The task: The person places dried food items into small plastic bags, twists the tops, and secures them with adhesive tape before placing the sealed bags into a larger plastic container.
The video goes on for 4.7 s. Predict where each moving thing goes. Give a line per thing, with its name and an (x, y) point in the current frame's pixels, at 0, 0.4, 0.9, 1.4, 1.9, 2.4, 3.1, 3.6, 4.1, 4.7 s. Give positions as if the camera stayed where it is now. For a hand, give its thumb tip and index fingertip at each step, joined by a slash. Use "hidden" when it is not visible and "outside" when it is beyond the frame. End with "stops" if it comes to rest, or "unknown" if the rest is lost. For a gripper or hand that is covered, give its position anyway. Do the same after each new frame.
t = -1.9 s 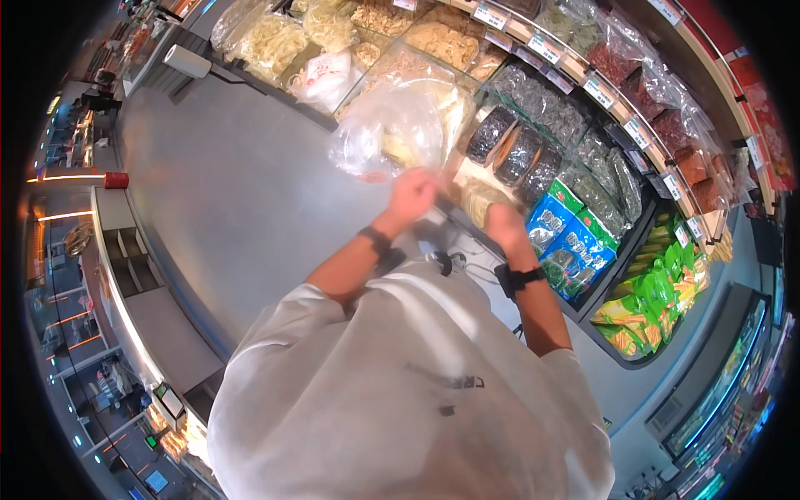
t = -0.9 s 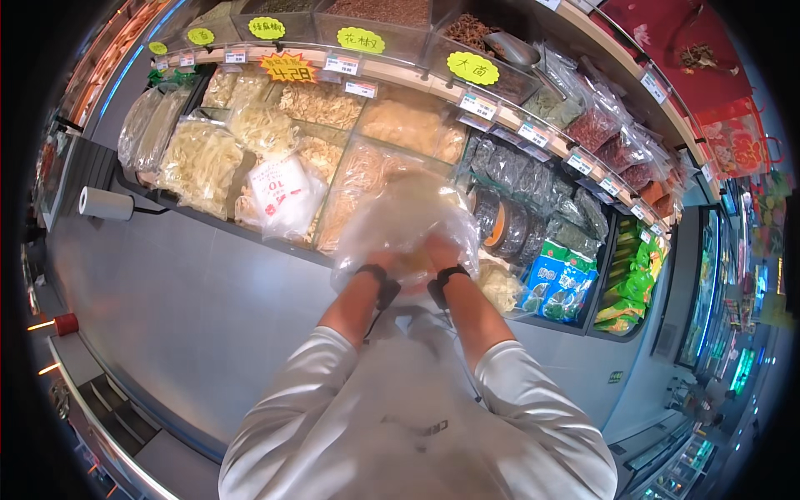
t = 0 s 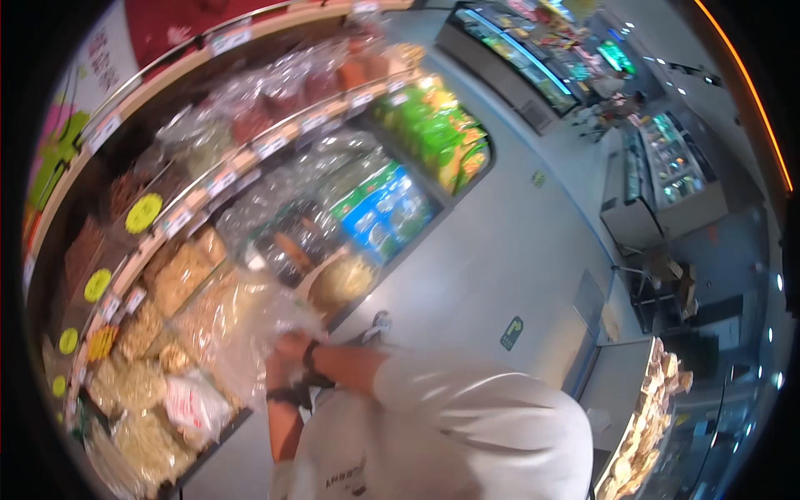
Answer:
large translucent plastic bag of dried food: (269, 331) (268, 335) (263, 342) (269, 350) stops
handful of pale dried slices: hidden hidden hidden (282, 365) (292, 386) (278, 407) (354, 317) (370, 276) (353, 278) hidden
left hand: (264, 336)/(273, 326) (257, 345)/(268, 329) (255, 361)/(264, 355) (286, 399)/(273, 380) (315, 419)/(294, 405) (305, 431)/(282, 419) (377, 354)/(363, 335) (382, 295)/(379, 278) (357, 288)/(356, 274) (351, 261)/(345, 258)
right hand: (277, 344)/(279, 342) (265, 350)/(268, 348) (264, 380)/(266, 366) (306, 412)/(281, 387) (340, 422)/(302, 407) (334, 437)/(291, 422) (396, 358)/(362, 333) (391, 302)/(374, 290) (362, 287)/(352, 284) (356, 263)/(352, 266)

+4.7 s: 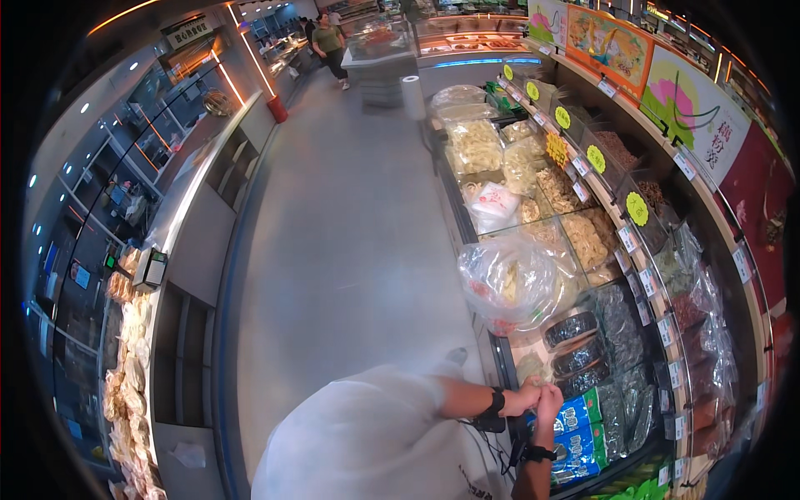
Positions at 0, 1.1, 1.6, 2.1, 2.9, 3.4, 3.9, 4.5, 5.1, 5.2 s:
small clear zip bag of pale dried slices: (534, 371) (532, 377) (537, 385) (532, 381) (538, 381) (535, 378) (532, 380) (531, 383) (540, 387) (541, 381)
large translucent plastic bag of dried food: (510, 279) (510, 279) (510, 279) (510, 279) (521, 280) (557, 260) stops
left hand: (542, 387)/(547, 384) (524, 387)/(526, 383) (529, 373)/(533, 368) (525, 356)/(531, 355) (494, 268)/(495, 272) (532, 349)/(539, 348) (537, 347)/(539, 350) (518, 368)/(534, 366) (540, 354)/(540, 355) (562, 350)/(557, 348)
right hand: (544, 384)/(542, 382) (543, 388)/(555, 378) (545, 394)/(548, 390) (533, 395)/(540, 382) (553, 406)/(572, 404) (545, 400)/(546, 399) (544, 404)/(544, 404) (548, 418)/(547, 417) (541, 416)/(544, 415) (558, 414)/(561, 413)

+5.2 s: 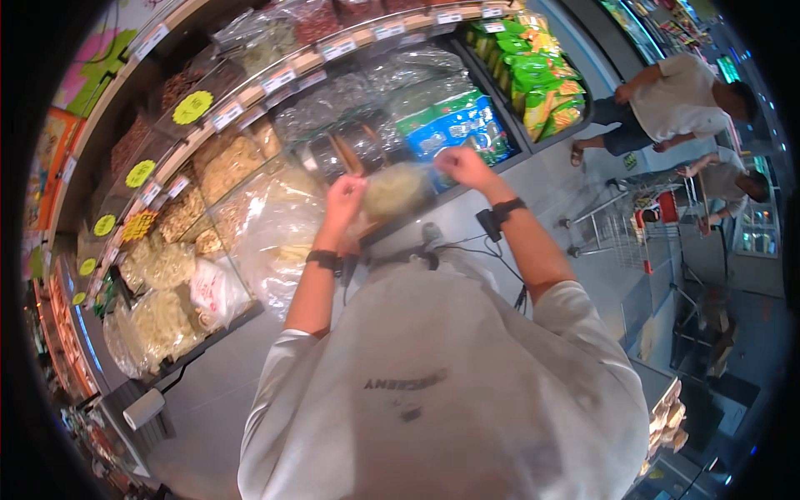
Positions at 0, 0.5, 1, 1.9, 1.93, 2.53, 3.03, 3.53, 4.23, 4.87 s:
small clear zip bag of pale dried slices: (395, 191) (383, 161) (379, 176) (388, 181) (388, 181) (388, 181) (388, 181) (388, 181) (388, 181) (389, 189)
large translucent plastic bag of dried food: (282, 247) (282, 247) (282, 247) (279, 261) (279, 262) (274, 264) (280, 262) (270, 275) (291, 252) (291, 252)
handful of pale dried slices: hidden hidden hidden hidden hidden hidden hidden (286, 266) (305, 274) (408, 138)
left hand: (361, 181)/(360, 187) (309, 116)/(315, 116) (345, 179)/(348, 176) (288, 261)/(286, 258) (288, 258)/(285, 255) (290, 242)/(285, 239) (286, 253)/(291, 242) (285, 267)/(289, 258) (304, 282)/(300, 272) (409, 143)/(413, 139)
right hand: (438, 167)/(435, 164) (440, 88)/(437, 82) (419, 157)/(414, 152) (332, 228)/(326, 225) (327, 239)/(319, 237) (290, 245)/(290, 234) (303, 257)/(306, 254) (313, 270)/(300, 264) (316, 281)/(297, 274) (424, 143)/(421, 139)

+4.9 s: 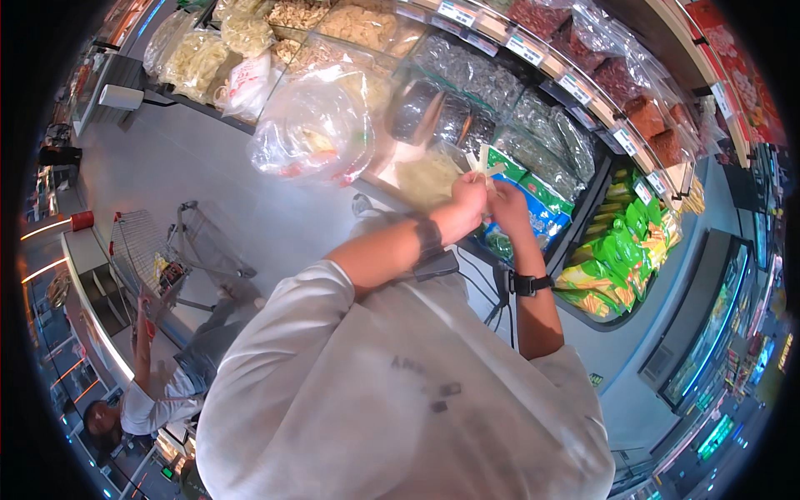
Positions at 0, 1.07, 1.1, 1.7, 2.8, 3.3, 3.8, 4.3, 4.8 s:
small clear zip bag of pale dried slices: (429, 179) (442, 189) (443, 190) (432, 172) (406, 175) (415, 179) (425, 184) (435, 188) (424, 185)
handful of pale dried slices: (482, 169) (449, 172) (449, 173) hidden hidden hidden hidden hidden hidden
left hand: (478, 173)/(484, 174) (446, 162)/(454, 165) (448, 164)/(456, 166) (421, 190)/(420, 185) (394, 206)/(396, 201) (404, 276)/(412, 265) (422, 291)/(436, 275) (421, 186)/(423, 176) (394, 168)/(397, 166)
right hand: (485, 187)/(489, 182) (451, 174)/(450, 177) (452, 174)/(452, 176) (439, 186)/(449, 160) (415, 190)/(414, 184) (396, 216)/(396, 198) (422, 214)/(411, 189) (431, 205)/(426, 187) (438, 204)/(441, 192)

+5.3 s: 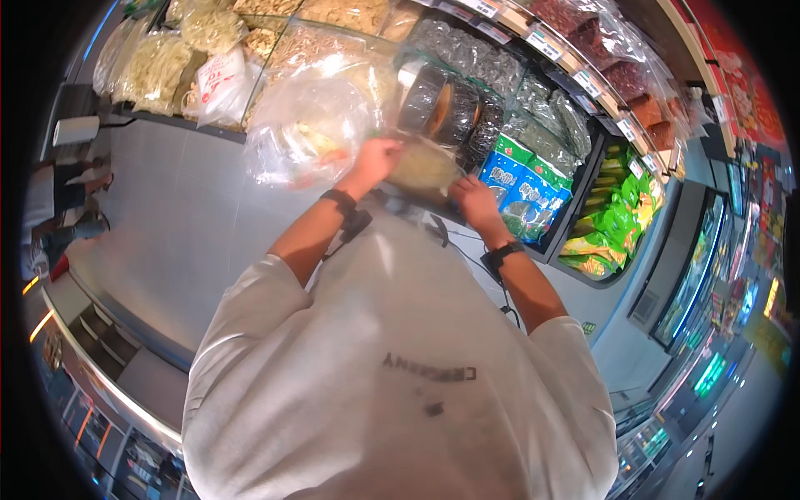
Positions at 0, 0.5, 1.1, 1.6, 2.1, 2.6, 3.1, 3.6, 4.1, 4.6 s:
small clear zip bag of pale dried slices: (424, 167) (425, 173) (423, 173) (417, 171) (421, 173) (401, 170) (395, 166) (398, 169) stops
right hand: (458, 196)/(454, 190) (458, 198)/(454, 188) (453, 195)/(454, 190) (455, 190)/(458, 187) (460, 186)/(462, 183) (412, 158)/(412, 154) (407, 155)/(408, 150) (401, 154)/(404, 150) (403, 154)/(404, 150) (413, 156)/(414, 153)

